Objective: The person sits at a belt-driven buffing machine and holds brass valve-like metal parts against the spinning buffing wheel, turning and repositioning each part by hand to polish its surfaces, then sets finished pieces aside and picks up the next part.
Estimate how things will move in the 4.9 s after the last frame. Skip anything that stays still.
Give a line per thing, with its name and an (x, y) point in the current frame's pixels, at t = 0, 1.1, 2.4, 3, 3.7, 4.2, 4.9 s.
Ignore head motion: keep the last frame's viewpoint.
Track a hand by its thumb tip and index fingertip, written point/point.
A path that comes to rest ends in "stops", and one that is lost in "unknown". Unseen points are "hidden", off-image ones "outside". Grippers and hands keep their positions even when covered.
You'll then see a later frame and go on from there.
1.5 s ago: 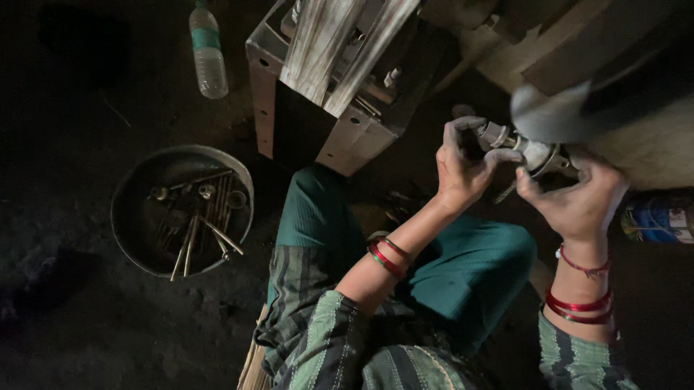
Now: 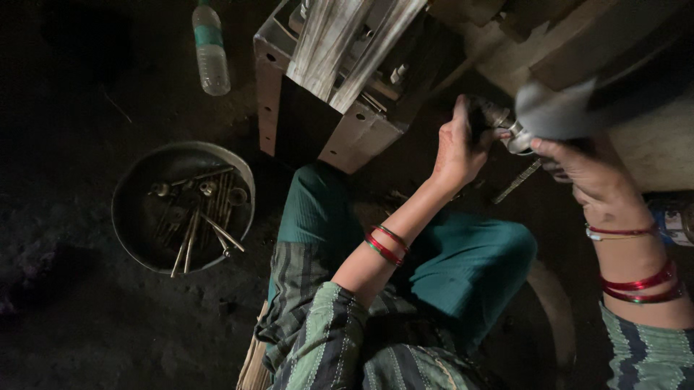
brass valve-like part: (516, 132) (518, 140) (488, 156) (500, 145) (493, 150) (496, 138) (482, 141)
left hand: (493, 130)/(469, 90) (492, 136)/(480, 101) (475, 159)/(465, 126) (481, 148)/(479, 107) (485, 145)/(478, 111) (480, 130)/(475, 88) (474, 130)/(462, 106)
right hand: (535, 148)/(555, 114) (528, 156)/(536, 137) (482, 182)/(510, 164) (492, 162)/(509, 156) (486, 168)/(499, 169) (491, 158)/(504, 135) (480, 167)/(496, 167)

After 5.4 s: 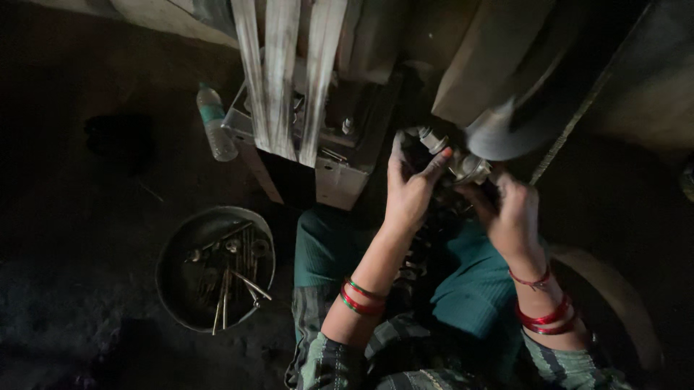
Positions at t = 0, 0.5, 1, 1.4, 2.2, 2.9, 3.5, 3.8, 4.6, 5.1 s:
brass valve-like part: (462, 163) (455, 156) (458, 157) (460, 164) (448, 153) (461, 150) (459, 165) (454, 167) (464, 170) (453, 170)
left hand: (449, 149)/(434, 134) (441, 143)/(432, 128) (445, 143)/(438, 126) (443, 154)/(433, 134) (427, 140)/(422, 136) (443, 126)/(441, 125) (428, 146)/(432, 137) (419, 153)/(423, 142) (429, 151)/(441, 151) (413, 161)/(414, 143)
right hand: (461, 187)/(471, 178) (455, 180)/(465, 172) (461, 180)/(470, 170) (464, 187)/(470, 181) (450, 175)/(458, 174) (476, 177)/(478, 166) (461, 188)/(474, 185) (466, 192)/(485, 198) (494, 187)/(494, 191) (485, 188)/(486, 193)

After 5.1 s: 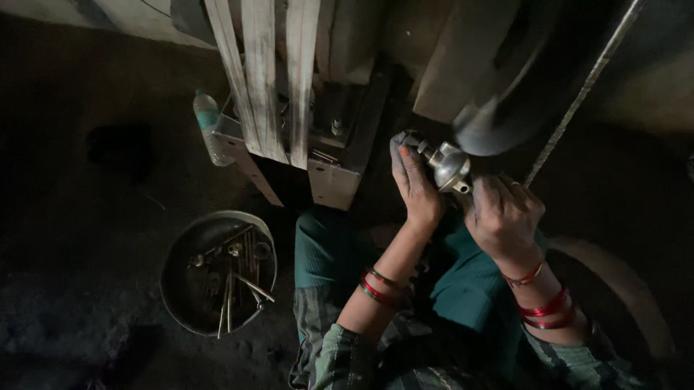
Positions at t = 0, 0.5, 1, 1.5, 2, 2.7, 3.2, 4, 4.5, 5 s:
brass valve-like part: (447, 166) (462, 162) (477, 170) (490, 159) (494, 164) (493, 165) (497, 159) (490, 153) (478, 147) (484, 160)
left hand: (407, 158)/(408, 140) (423, 147)/(434, 141) (432, 166)/(444, 156) (445, 150)/(460, 149) (445, 160)/(460, 153) (442, 164)/(454, 152) (451, 152)/(465, 148) (439, 150)/(453, 142) (427, 143)/(438, 138) (432, 138)/(442, 142)
right hand: (480, 184)/(481, 189) (481, 187)/(493, 191) (519, 183)/(518, 166) (527, 159)/(526, 149) (537, 167)/(540, 159) (522, 171)/(534, 159) (529, 157)/(537, 154) (533, 163)/(535, 159) (502, 165)/(520, 155) (495, 180)/(511, 186)

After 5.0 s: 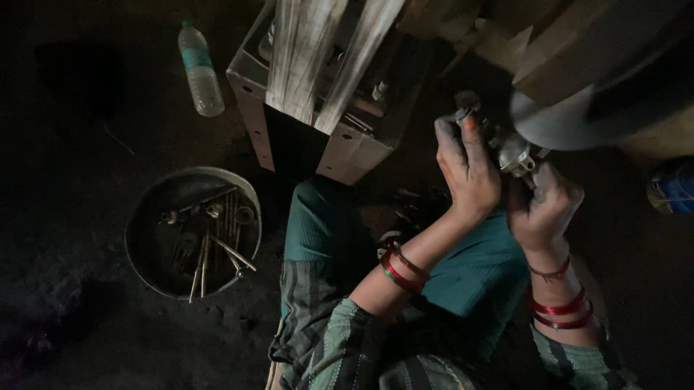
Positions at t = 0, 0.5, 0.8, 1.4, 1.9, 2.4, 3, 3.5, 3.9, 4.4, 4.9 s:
brass valve-like part: (510, 152) (501, 147) (502, 144) (502, 154) (497, 151) (494, 158) (494, 160) (489, 154) (491, 152) (489, 148) (484, 151)
left hand: (469, 119)/(474, 126) (463, 111)/(465, 110) (467, 110)/(464, 108) (463, 121)/(470, 125) (458, 131)/(460, 106) (453, 132)/(457, 114) (471, 137)/(457, 106) (461, 121)/(455, 103) (460, 130)/(437, 107) (445, 106)/(459, 97) (449, 125)/(438, 100)
right hand: (512, 173)/(525, 181) (504, 166)/(500, 170) (515, 160)/(509, 150) (499, 177)/(508, 169) (507, 169)/(498, 177) (510, 177)/(506, 155) (495, 184)/(500, 180) (494, 175)/(498, 177) (508, 169)/(502, 167) (497, 167)/(493, 159) (493, 167)/(487, 168)

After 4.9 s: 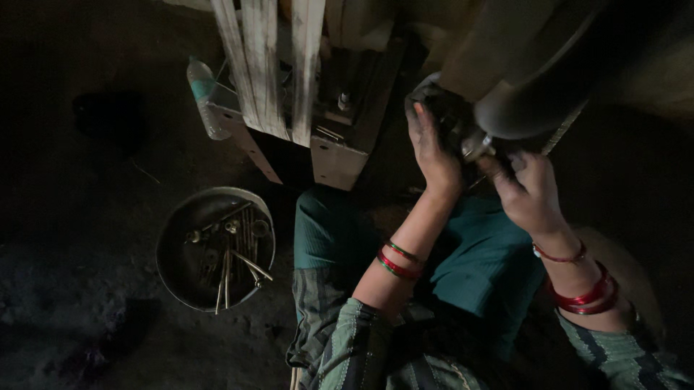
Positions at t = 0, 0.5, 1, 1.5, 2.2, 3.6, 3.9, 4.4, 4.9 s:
brass valve-like part: (474, 143) (482, 139) (476, 146) (488, 144) (486, 128) (470, 124) (470, 139) (486, 213) (461, 247)
left hand: (435, 121)/(421, 96) (408, 109)/(453, 78) (405, 125)/(447, 108) (411, 125)/(444, 82) (415, 107)/(456, 74) (397, 112)/(435, 74) (396, 127)/(435, 91) (472, 253)/(481, 218) (454, 273)/(464, 254)
right hand: (483, 160)/(479, 161) (506, 139)/(492, 131) (491, 172)/(493, 172) (502, 168)/(513, 179) (511, 144)/(508, 158) (492, 141)/(488, 126) (486, 167)/(502, 180) (476, 240)/(496, 235) (484, 277)/(522, 252)

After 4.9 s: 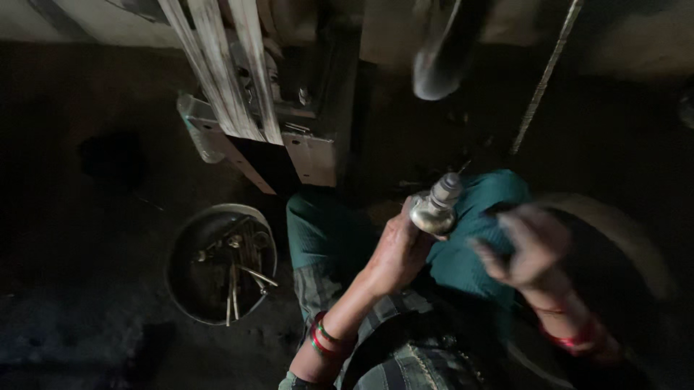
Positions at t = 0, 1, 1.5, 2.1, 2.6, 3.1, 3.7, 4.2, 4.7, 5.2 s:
brass valve-like part: (436, 210) (409, 158) (389, 141) (390, 127) (385, 116) (391, 128) (391, 117) stops
left hand: (434, 236)/(440, 216) (409, 174)/(383, 142) (381, 159)/(355, 125) (375, 149)/(358, 110) (373, 132)/(360, 99) (374, 143)/(362, 105) (383, 131)/(367, 97) (383, 134)/(367, 102) (387, 134)/(371, 94) (384, 126)/(369, 87)
right hand: (461, 234)/(491, 204) (443, 158)/(444, 135) (420, 154)/(429, 144) (423, 134)/(436, 115) (425, 123)/(435, 123) (422, 147)/(439, 142) (422, 134)/(437, 129) (427, 137)/(437, 128) (427, 137)/(435, 126) (427, 127)/(436, 118)

